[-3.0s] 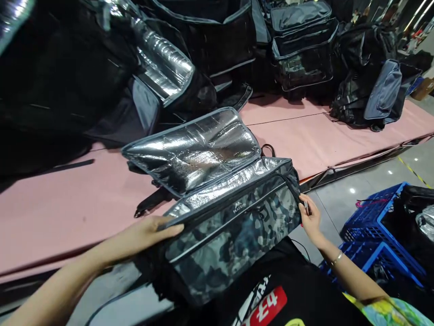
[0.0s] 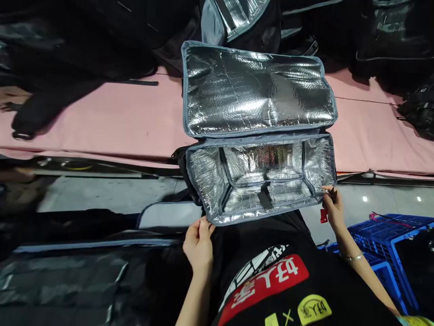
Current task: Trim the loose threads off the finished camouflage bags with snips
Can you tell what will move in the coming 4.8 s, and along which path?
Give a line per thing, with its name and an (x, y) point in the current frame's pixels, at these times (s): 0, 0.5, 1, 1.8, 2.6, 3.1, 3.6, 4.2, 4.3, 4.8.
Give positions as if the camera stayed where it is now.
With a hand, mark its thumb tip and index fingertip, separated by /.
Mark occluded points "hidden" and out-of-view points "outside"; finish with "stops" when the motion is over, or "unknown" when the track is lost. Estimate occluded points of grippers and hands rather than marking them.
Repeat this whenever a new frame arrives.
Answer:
camouflage bag with foil-lined compartment: (260, 168) (250, 167) (247, 168) (245, 168) (244, 167) (245, 168) (243, 168) (244, 165) (244, 165) (243, 169)
thread snips with red ribbon: (331, 197) (333, 195) (334, 198) (328, 201) (332, 198) (334, 196) (320, 196) (310, 183) (297, 178) (274, 192)
left hand: (204, 221)/(207, 219) (208, 218)/(205, 219) (257, 196)/(254, 193) (296, 204)/(297, 200) (307, 190)/(310, 187) (307, 192)/(310, 194) (310, 193)/(309, 196) (249, 182)/(245, 172) (248, 188)/(243, 180) (270, 199)/(269, 191)
right hand: (325, 194)/(323, 189) (325, 192)/(323, 186) (327, 192)/(323, 185) (321, 196)/(319, 203) unknown

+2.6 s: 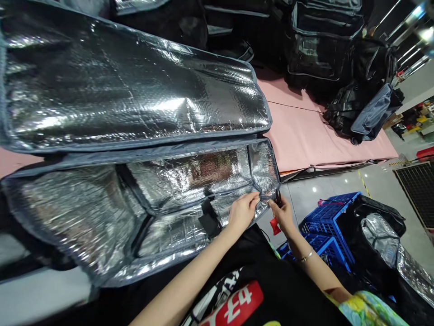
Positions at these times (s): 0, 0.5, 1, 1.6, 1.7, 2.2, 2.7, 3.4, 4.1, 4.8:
camouflage bag with foil-lined compartment: (166, 190) (166, 191) (163, 192) (165, 188) (165, 188) (165, 192) (174, 194) (178, 191) stops
thread snips with red ribbon: (281, 202) (283, 199) (269, 203) (257, 191) (242, 190) (217, 212) (219, 215) (218, 205) (224, 208) (220, 214)
left hand: (257, 199)/(260, 195) (257, 201)/(261, 202) (260, 202)/(260, 205) (175, 208)/(168, 196) (175, 217)/(168, 207) (210, 223)/(210, 213) (202, 209)/(199, 218) (203, 211)/(194, 223) (203, 220)/(201, 213) (202, 218)/(202, 212)

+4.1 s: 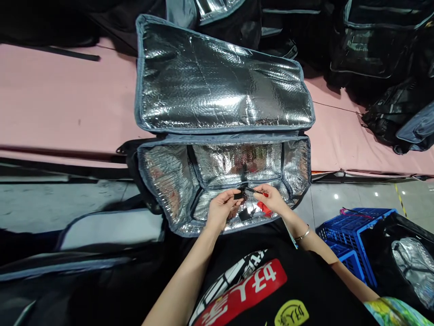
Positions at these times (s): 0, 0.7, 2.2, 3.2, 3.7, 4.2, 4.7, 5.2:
thread snips with red ribbon: (257, 193) (253, 197) (256, 199) (273, 158) (276, 156) (265, 171) (264, 168) (272, 164)
left hand: (240, 199)/(239, 193) (240, 198)/(239, 192) (244, 207)/(244, 202) (244, 198)/(242, 201) (231, 163)/(239, 167) (242, 156)/(245, 164) (243, 157)/(246, 164) (245, 154)/(247, 161)
right hand: (253, 195)/(253, 192) (256, 201)/(252, 196) (246, 204)/(252, 203) (262, 151)/(257, 159) (261, 151)/(257, 159) (265, 172)/(267, 167) (260, 172)/(263, 169) (267, 165)/(270, 165)

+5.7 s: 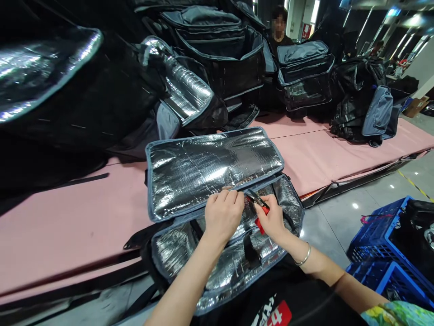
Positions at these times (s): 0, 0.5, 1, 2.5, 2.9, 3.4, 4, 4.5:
thread snips with red ribbon: (260, 202) (258, 205) (245, 206) (261, 182) (276, 171) (275, 169) (274, 170) (244, 187)
left hand: (241, 197)/(241, 202) (235, 200)/(239, 201) (225, 201)/(227, 202) (229, 195)/(227, 204) stops
right hand: (256, 206)/(259, 202) (257, 207)/(257, 203) (243, 209)/(244, 205) (246, 191)/(245, 185) (250, 184)/(246, 187) (247, 182)/(245, 190) (246, 186)/(247, 191) (242, 193)/(239, 189)

